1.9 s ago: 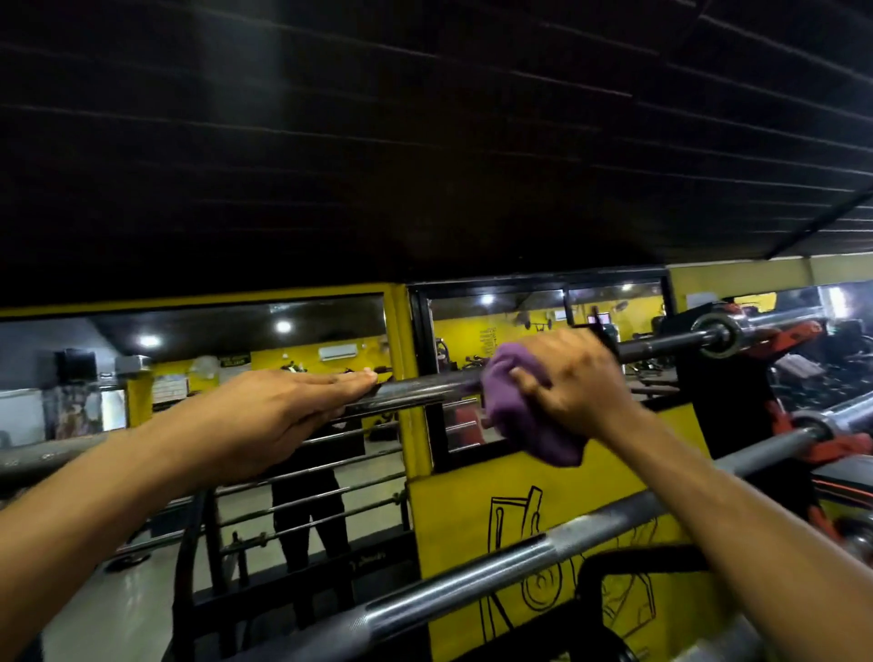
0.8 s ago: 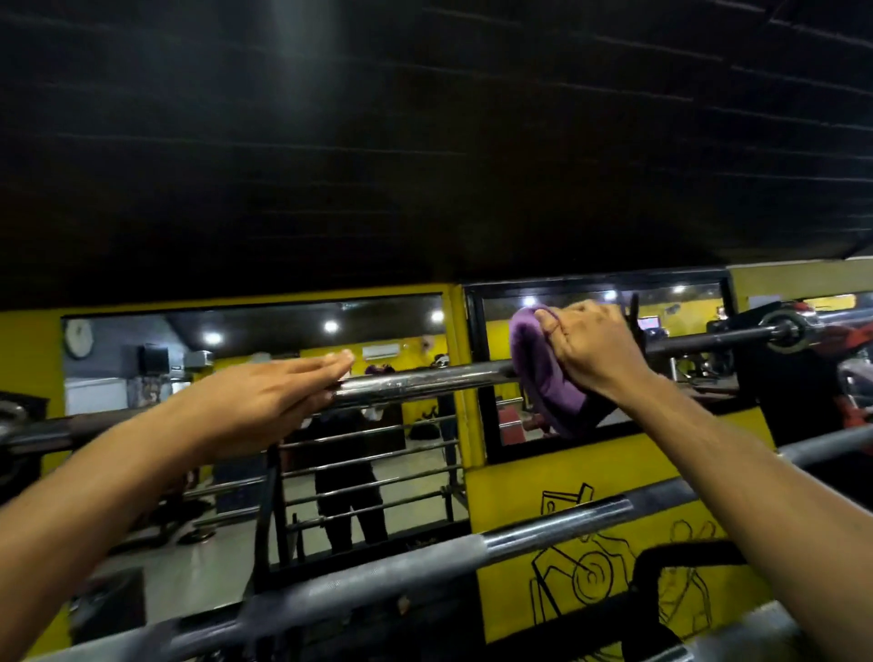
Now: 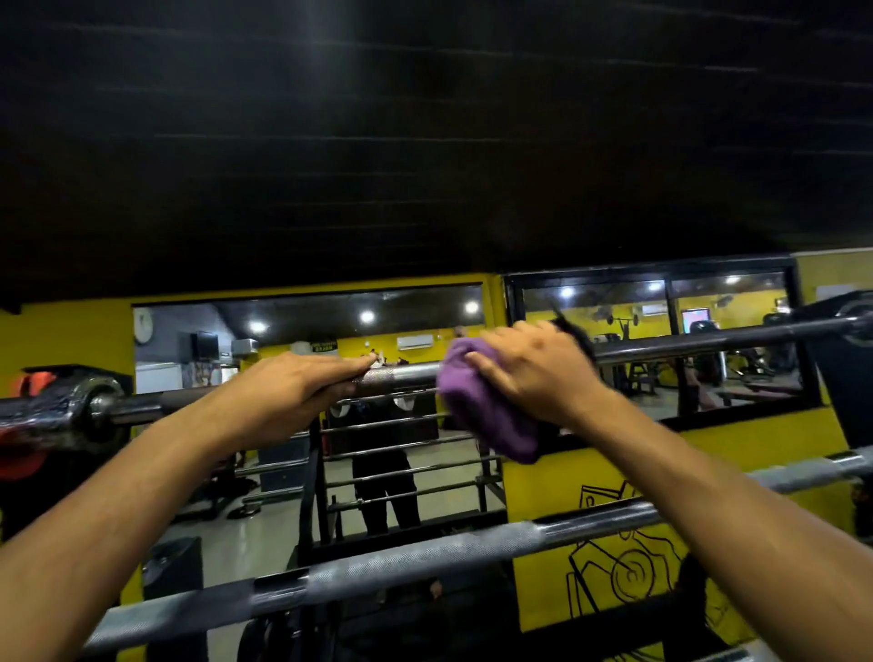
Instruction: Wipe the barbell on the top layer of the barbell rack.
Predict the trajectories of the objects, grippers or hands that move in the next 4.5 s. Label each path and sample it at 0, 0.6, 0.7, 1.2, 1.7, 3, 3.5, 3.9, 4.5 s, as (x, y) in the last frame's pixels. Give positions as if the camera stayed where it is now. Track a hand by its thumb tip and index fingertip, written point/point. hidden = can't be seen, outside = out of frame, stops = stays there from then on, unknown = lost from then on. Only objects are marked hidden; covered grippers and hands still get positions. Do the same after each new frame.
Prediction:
purple cleaning cloth: (491, 396) (440, 409) (482, 406) (485, 427) (562, 525) (783, 481) (695, 334) (617, 349) (583, 359)
left hand: (358, 387)/(384, 349) (358, 384)/(381, 347) (357, 380)/(380, 345) (355, 401)/(384, 341) (547, 490)/(564, 423) (556, 432)/(593, 367) (316, 398)/(383, 358) (347, 394)/(390, 363) (355, 390)/(397, 363)
right hand: (473, 352)/(486, 353) (424, 390)/(436, 360) (476, 372)/(488, 350) (486, 382)/(486, 367) (553, 438)/(542, 457) (835, 475)/(802, 460) (735, 329)/(711, 338) (662, 338)/(629, 335) (633, 341)/(592, 338)

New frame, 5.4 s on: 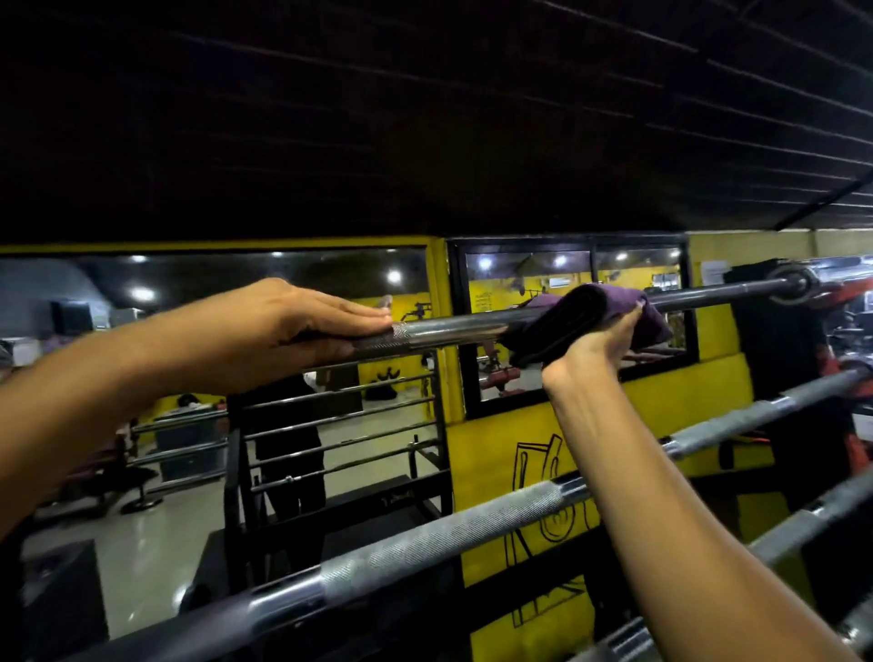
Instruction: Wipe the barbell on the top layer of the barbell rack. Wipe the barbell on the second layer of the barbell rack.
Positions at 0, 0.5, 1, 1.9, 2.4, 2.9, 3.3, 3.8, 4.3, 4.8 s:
purple cleaning cloth: (587, 319) (519, 326) (438, 335) (544, 409) (670, 500) hidden hidden hidden hidden hidden
left hand: (357, 354)/(404, 317) (345, 346)/(379, 321) (352, 348)/(382, 321) (361, 359)/(398, 319) (532, 516)/(487, 427) unknown

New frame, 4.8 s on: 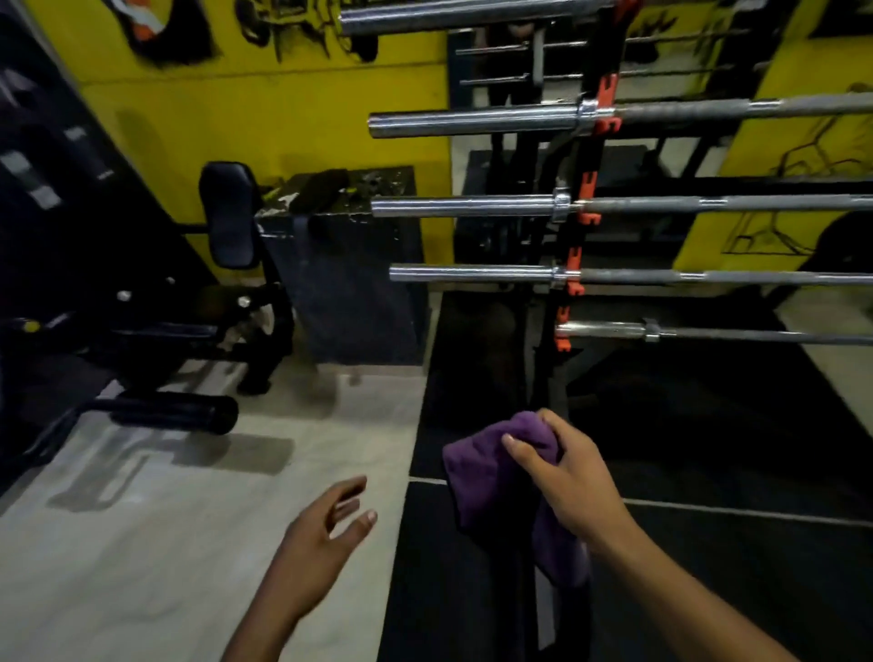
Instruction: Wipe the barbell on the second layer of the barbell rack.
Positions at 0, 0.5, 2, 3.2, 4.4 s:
purple cleaning cloth: (507, 489) (648, 242) outside outside outside
left hand: (374, 518)/(371, 484) (494, 211)/(503, 170) outside outside outside
right hand: (505, 441)/(514, 447) (688, 139)/(686, 181) outside outside outside

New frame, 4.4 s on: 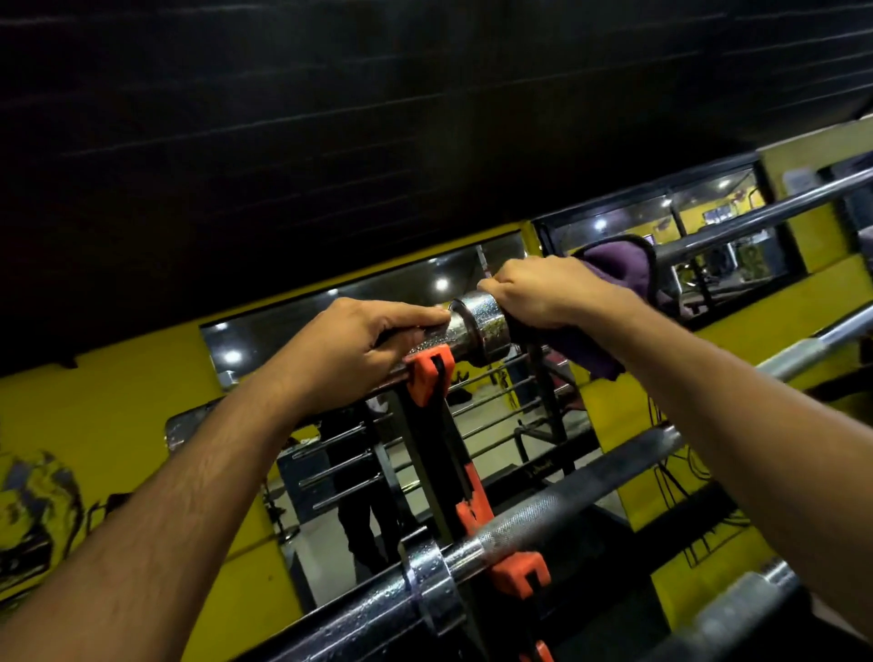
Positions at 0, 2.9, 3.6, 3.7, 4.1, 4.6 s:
purple cleaning cloth: (607, 293) (537, 334) (526, 356) (502, 377) (526, 410) (553, 285)
left hand: (416, 333)/(449, 304) (425, 333)/(452, 306) (428, 337)/(454, 307) (428, 340)/(454, 304) (425, 345)/(449, 305) (389, 346)/(416, 316)
right hand: (484, 279)/(505, 301) (592, 277)/(567, 302) (573, 277)/(567, 304) (544, 298)/(528, 323) (506, 343)/(500, 376) (573, 177)/(551, 191)

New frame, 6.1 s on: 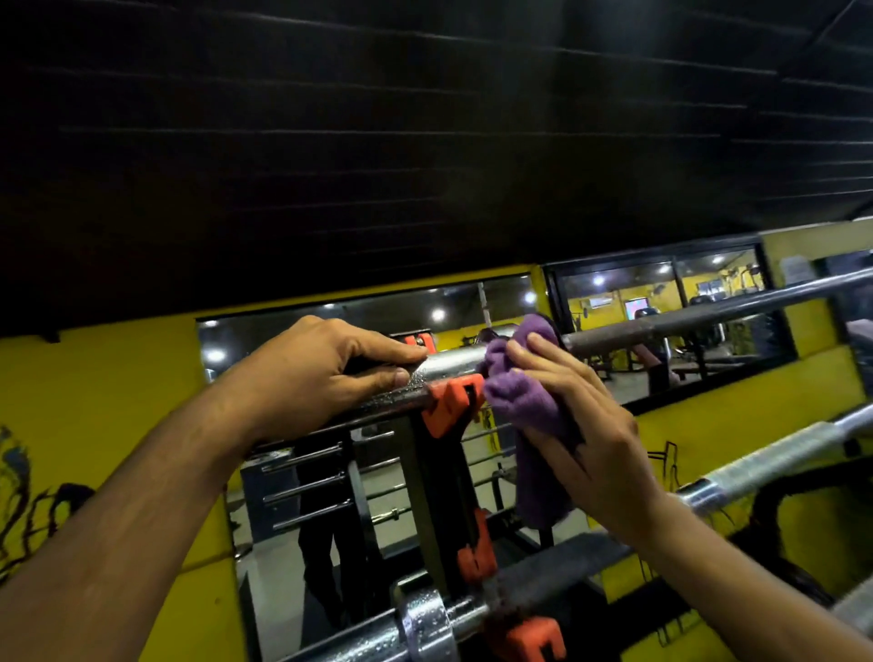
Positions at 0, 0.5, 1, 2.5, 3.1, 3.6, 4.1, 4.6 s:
purple cleaning cloth: (529, 410) (539, 444) (549, 480) (402, 376) (359, 387) (373, 324) (175, 475) (284, 428)
left hand: (406, 377)/(432, 351) (404, 376)/(429, 348) (402, 374)/(428, 346) outside/(326, 649) outside outside outside outside

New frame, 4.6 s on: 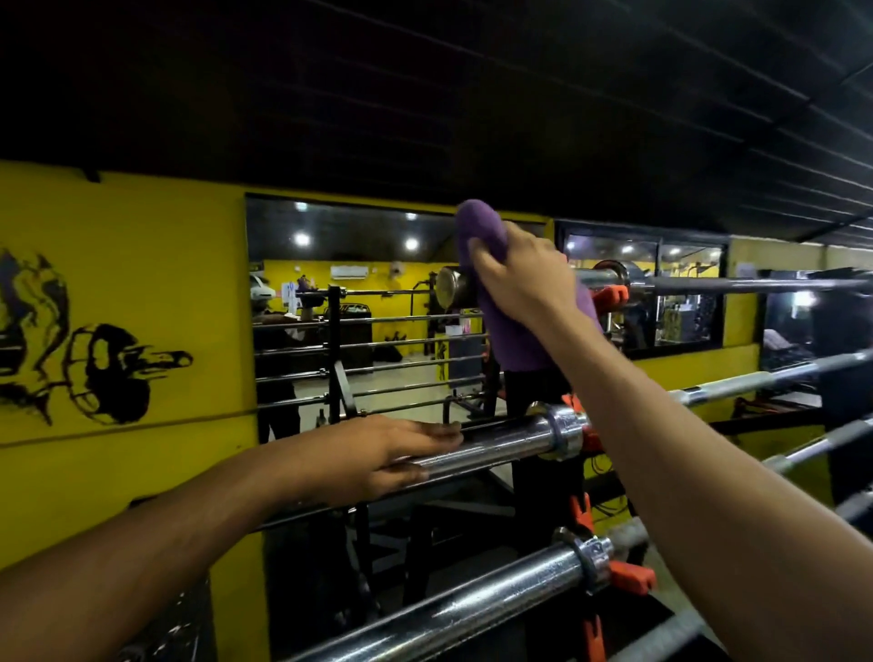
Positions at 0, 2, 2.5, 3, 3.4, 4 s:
purple cleaning cloth: (511, 293) hidden hidden (489, 350) (502, 320) (692, 448)
left hand: (431, 469)/(468, 433) (367, 489)/(413, 451) (366, 490)/(412, 454) (366, 488)/(410, 450) (369, 488)/(414, 448) (487, 473)/(494, 442)

